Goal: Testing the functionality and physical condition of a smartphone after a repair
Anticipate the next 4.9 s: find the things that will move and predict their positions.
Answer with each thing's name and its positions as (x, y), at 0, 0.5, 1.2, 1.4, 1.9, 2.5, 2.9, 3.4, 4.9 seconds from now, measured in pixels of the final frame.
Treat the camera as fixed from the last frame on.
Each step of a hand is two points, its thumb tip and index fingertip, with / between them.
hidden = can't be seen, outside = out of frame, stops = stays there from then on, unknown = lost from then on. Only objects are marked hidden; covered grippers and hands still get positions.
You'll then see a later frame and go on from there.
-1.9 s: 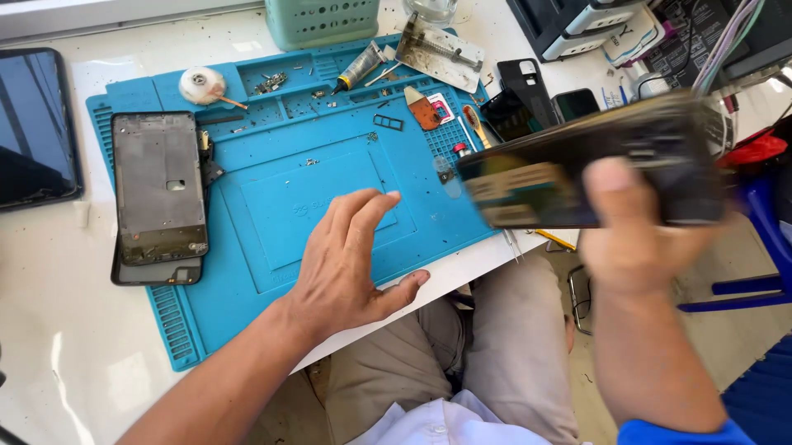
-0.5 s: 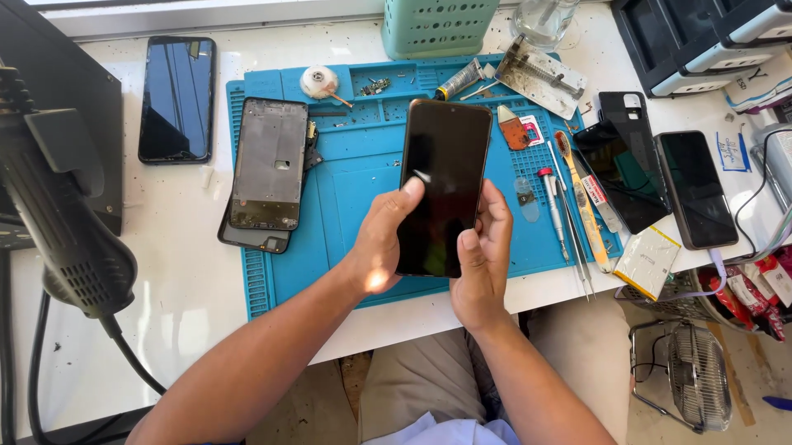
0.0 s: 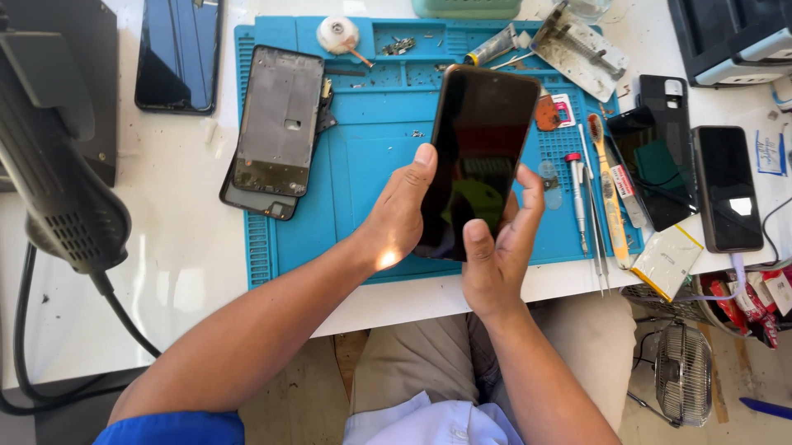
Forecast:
left hand: (436, 191)/(453, 188) (433, 179)/(457, 180) (440, 174)/(474, 182) (442, 172)/(478, 182) (447, 166)/(489, 182) (444, 154)/(487, 204) (435, 168)/(461, 203) (448, 178)/(466, 198) (456, 183)/(461, 126)
right hand: (474, 225)/(523, 167) (465, 245)/(516, 168) (451, 262)/(518, 183) (456, 256)/(520, 189) (494, 236)/(525, 196) (497, 236)/(519, 190) (485, 246)/(517, 184) (478, 253)/(512, 180) (504, 235)/(503, 173)

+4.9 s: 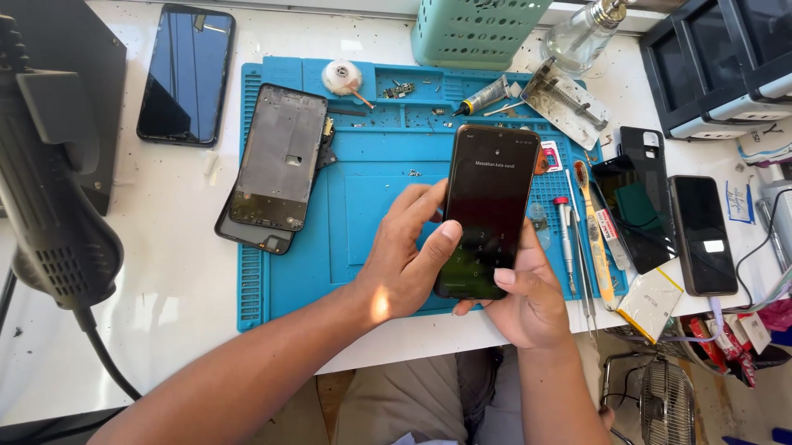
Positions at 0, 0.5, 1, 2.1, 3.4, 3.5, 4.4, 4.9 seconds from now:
black smartphone in a brownish case: (486, 211) (499, 221) stops
left hand: (457, 226)/(462, 172) (480, 265)/(495, 196) (481, 277)/(489, 189) (482, 279)/(490, 194) (484, 282)/(489, 187) stops
right hand: (500, 276)/(499, 215) (487, 287)/(502, 218) (489, 285)/(505, 233) (490, 287)/(504, 236) (494, 292)/(510, 234) stops

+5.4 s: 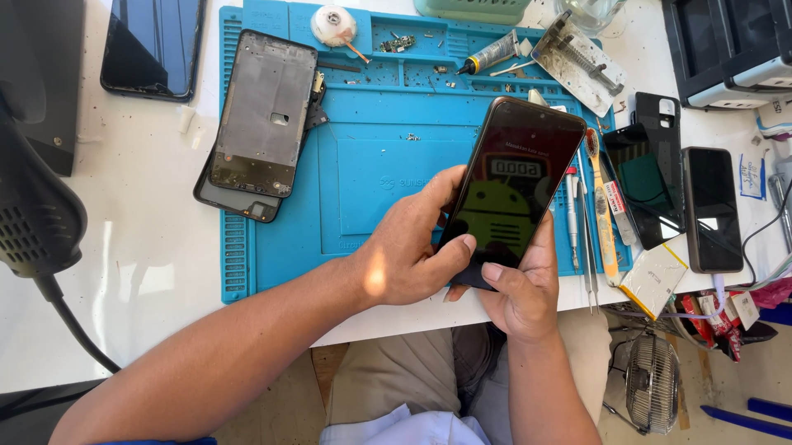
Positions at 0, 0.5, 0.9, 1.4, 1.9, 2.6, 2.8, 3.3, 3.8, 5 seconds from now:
left hand: (462, 233)/(486, 166) (479, 241)/(474, 188) (479, 239)/(476, 188) (467, 226)/(475, 184) (448, 227)/(474, 186) (449, 242)/(475, 186) (450, 242)/(479, 187) (447, 240)/(476, 178) (445, 240)/(475, 177) (463, 243)/(478, 178)
right hand: (481, 272)/(515, 203) (473, 275)/(510, 205) (471, 278)/(508, 207) (470, 281)/(506, 210) (479, 275)/(506, 209) (479, 282)/(506, 208) (496, 278)/(505, 203) (490, 301)/(505, 201) (488, 293)/(504, 204) (487, 292)/(509, 198)

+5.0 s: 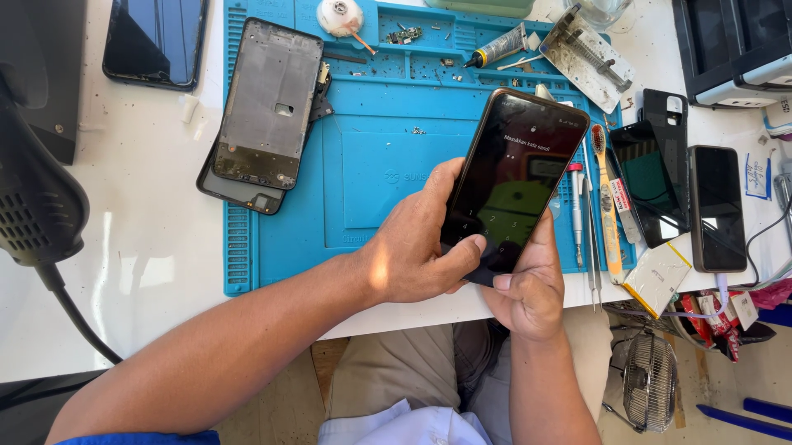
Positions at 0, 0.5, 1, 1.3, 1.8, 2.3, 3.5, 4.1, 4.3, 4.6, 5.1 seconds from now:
left hand: (471, 239)/(488, 174) (483, 242)/(483, 180) (484, 242)/(483, 180) (483, 242)/(483, 180) (482, 243)/(484, 182) (482, 242)/(483, 180) (487, 234)/(484, 179) stops

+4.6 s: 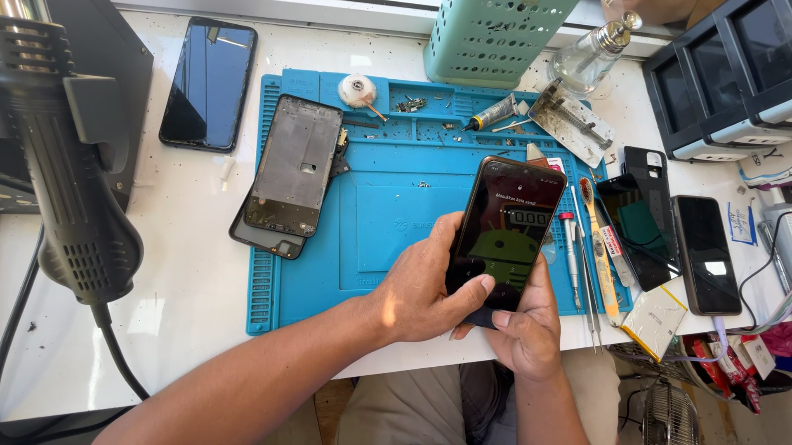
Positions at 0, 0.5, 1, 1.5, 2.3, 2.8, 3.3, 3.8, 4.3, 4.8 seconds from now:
left hand: (483, 280)/(479, 228) (484, 279)/(479, 227) (485, 277)/(483, 224) (481, 272)/(497, 208) (484, 292)/(496, 207) (484, 294)/(499, 208) (484, 296)/(499, 211) (480, 297)/(493, 210) (471, 295)/(486, 212) (470, 293)/(486, 211)
right hand: (496, 316)/(506, 248) (496, 317)/(505, 246) (498, 316)/(509, 244) (503, 319)/(521, 246) (511, 312)/(518, 244) (511, 312)/(517, 245) (512, 313)/(519, 242) (514, 316)/(520, 245) (517, 332)/(518, 244) (513, 329)/(518, 240)

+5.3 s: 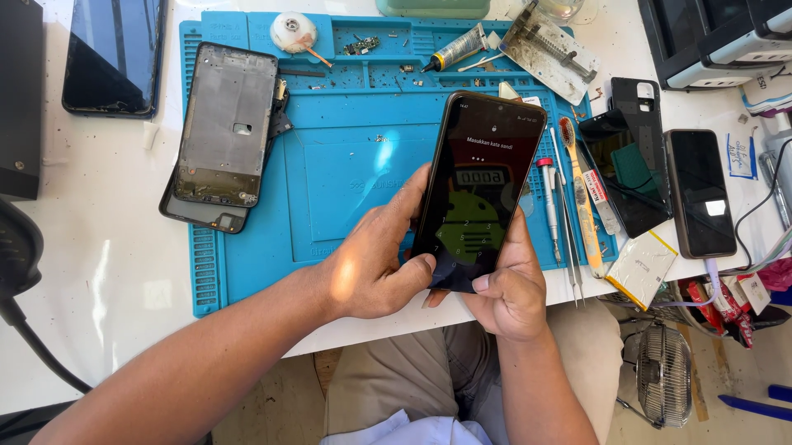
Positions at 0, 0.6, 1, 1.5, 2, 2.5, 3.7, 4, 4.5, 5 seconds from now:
left hand: (422, 255)/(452, 164) (422, 251)/(454, 168) (433, 248)/(448, 167) (449, 243)/(442, 170) (447, 240)/(438, 179) (450, 243)/(443, 182) (447, 241)/(438, 177) (443, 238)/(438, 175) (438, 233)/(437, 174) (436, 232)/(439, 176)
right hand: (478, 287)/(485, 185) (480, 289)/(481, 192) (478, 288)/(481, 198) (470, 290)/(480, 200) (468, 293)/(480, 202) (469, 292)/(481, 195) (467, 288)/(476, 203) (463, 289)/(476, 203) (455, 287)/(477, 200) (447, 289)/(475, 204)

